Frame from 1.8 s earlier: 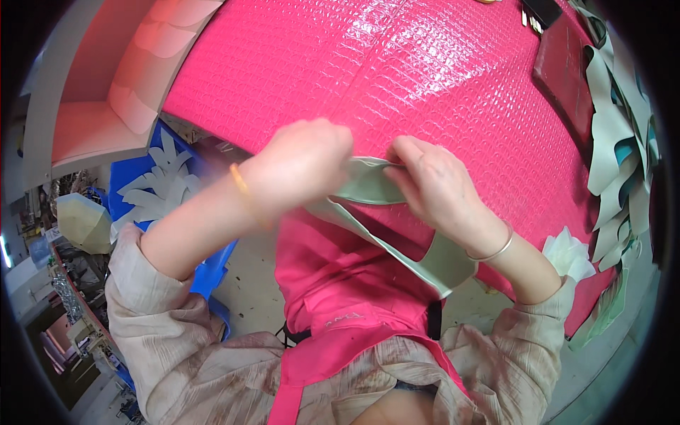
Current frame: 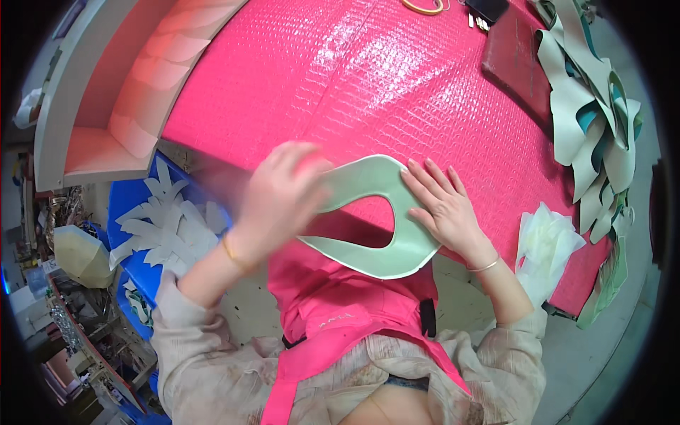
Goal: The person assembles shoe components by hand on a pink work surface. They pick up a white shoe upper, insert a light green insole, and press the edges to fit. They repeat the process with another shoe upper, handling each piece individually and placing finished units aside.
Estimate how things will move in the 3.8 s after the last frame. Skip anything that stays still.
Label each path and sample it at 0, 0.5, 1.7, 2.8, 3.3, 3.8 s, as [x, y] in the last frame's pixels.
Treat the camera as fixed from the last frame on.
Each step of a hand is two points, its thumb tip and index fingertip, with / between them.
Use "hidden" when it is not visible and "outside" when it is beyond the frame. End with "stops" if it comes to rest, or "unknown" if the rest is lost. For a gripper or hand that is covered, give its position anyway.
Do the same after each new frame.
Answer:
light green shoe upper: [402, 212] [392, 122] [390, 90] [463, 150] [446, 145] [415, 118]
left hand: [328, 185]/[323, 164] [366, 122]/[379, 101] [351, 81]/[364, 91] [419, 164]/[409, 171] [411, 208]/[409, 205] [378, 322]/[382, 297]
right hand: [411, 206]/[404, 167] [491, 163]/[490, 123] [364, 144]/[388, 166] [480, 149]/[470, 137] [466, 131]/[451, 135] [467, 102]/[448, 102]

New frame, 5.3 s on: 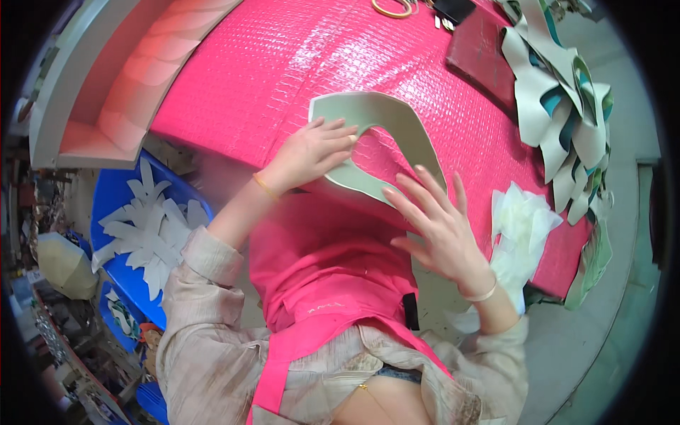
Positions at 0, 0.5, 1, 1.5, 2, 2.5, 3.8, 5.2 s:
light green shoe upper: [393, 119] [559, 227] hidden hidden hidden [571, 267] stops
left hand: [344, 150]/[355, 138] [303, 133]/[316, 128] [301, 151]/[309, 137] [300, 167]/[308, 155] [304, 168]/[311, 153] [296, 145]/[304, 139] [305, 169]/[311, 157] [565, 105]/[583, 80]
right hand: [428, 219]/[429, 192] [559, 281]/[564, 268] [567, 190]/[572, 175] outside outside [447, 144]/[437, 119] outside [617, 128]/[616, 110]

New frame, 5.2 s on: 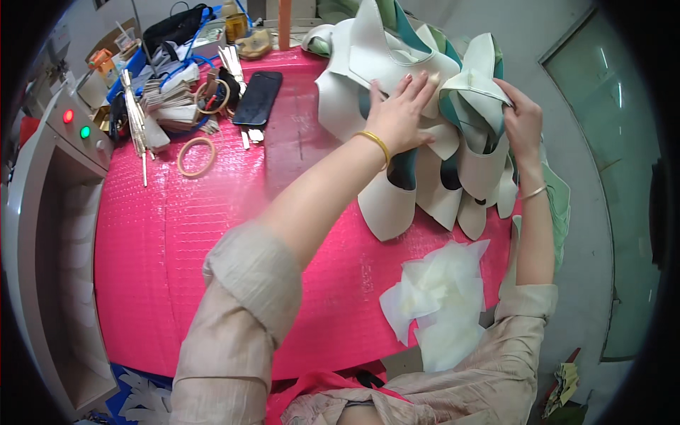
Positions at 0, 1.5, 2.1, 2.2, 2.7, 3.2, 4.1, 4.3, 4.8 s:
white shoe upper with teal lining: [475, 98] [350, 366] [304, 356] stops
thin translucent toe reinforcement sheet: hidden hidden hidden hidden [456, 267] [461, 271] [485, 280] [590, 281] [493, 288]
left hand: [425, 129]/[434, 79] [350, 374]/[353, 352] [245, 300]/[238, 275] [327, 296]/[350, 272] [444, 276]/[445, 243] [448, 294]/[451, 247] [450, 289]/[448, 242] [448, 289]/[452, 245] [507, 307]/[495, 299]
right hand: [508, 99]/[496, 77] outside [444, 263]/[443, 250] [478, 247]/[474, 238] [471, 253]/[471, 249] [476, 260]/[476, 251] [521, 274]/[517, 274] [601, 284]/[599, 278] [490, 312]/[496, 295]

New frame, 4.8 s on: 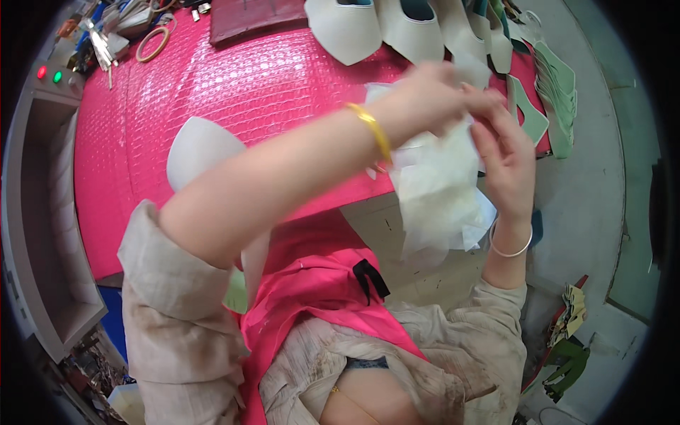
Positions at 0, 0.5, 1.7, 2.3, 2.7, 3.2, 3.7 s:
white shoe upper with teal lining: [207, 159] [223, 185] [219, 223] [217, 226] [169, 230] [109, 189] [109, 189]
thin translucent toe reinforcement sheet: [471, 74] [219, 130] [219, 191] [215, 195] [178, 187] [123, 141] [123, 141]
off-white curved heel stiffener: hidden hidden hidden [84, 293] [84, 293] [82, 296] [69, 320]
left hand: [499, 101]/[485, 109] [175, 156]/[179, 155] [196, 204]/[187, 208] [198, 233]/[197, 206] [141, 261]/[130, 244] [96, 288]/[97, 286] [38, 316]/[44, 302]
right hand: [480, 121]/[482, 94] [250, 120]/[243, 119] [221, 177]/[233, 176] [257, 233]/[235, 194] [210, 178]/[182, 176] [160, 139]/[134, 132] [93, 307]/[63, 272]

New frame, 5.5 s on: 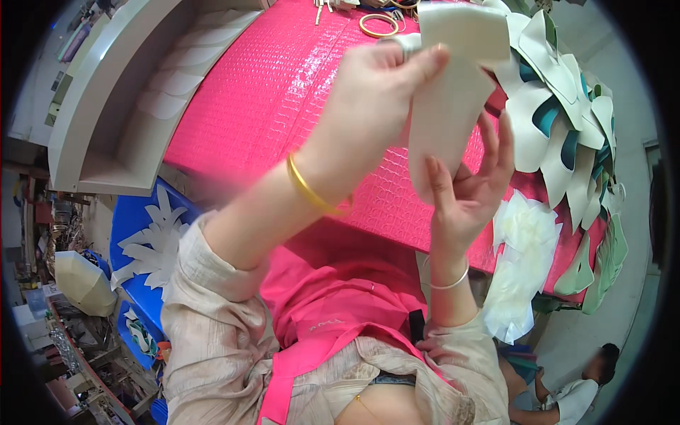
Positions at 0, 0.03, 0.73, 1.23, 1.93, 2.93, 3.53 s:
white shoe upper with teal lining: [459, 30] [465, 24] [442, 71] [431, 99] [411, 118] [391, 117] [401, 142]
off-white curved heel stiffener: [446, 122] [449, 108] [463, 70] [441, 136] [410, 205] [390, 177] [405, 166]
left hand: [446, 68]/[451, 73] [451, 58]/[456, 68] outside/[477, 15] [401, 174]/[407, 160] [390, 183]/[400, 169] [400, 177]/[392, 126] [385, 211]/[390, 186]
right hand: [435, 146]/[498, 109] [437, 148]/[498, 112] [429, 110]/[449, 96] [460, 140]/[459, 128] [435, 219]/[445, 199] [399, 139]/[409, 131] [439, 115]/[433, 115]

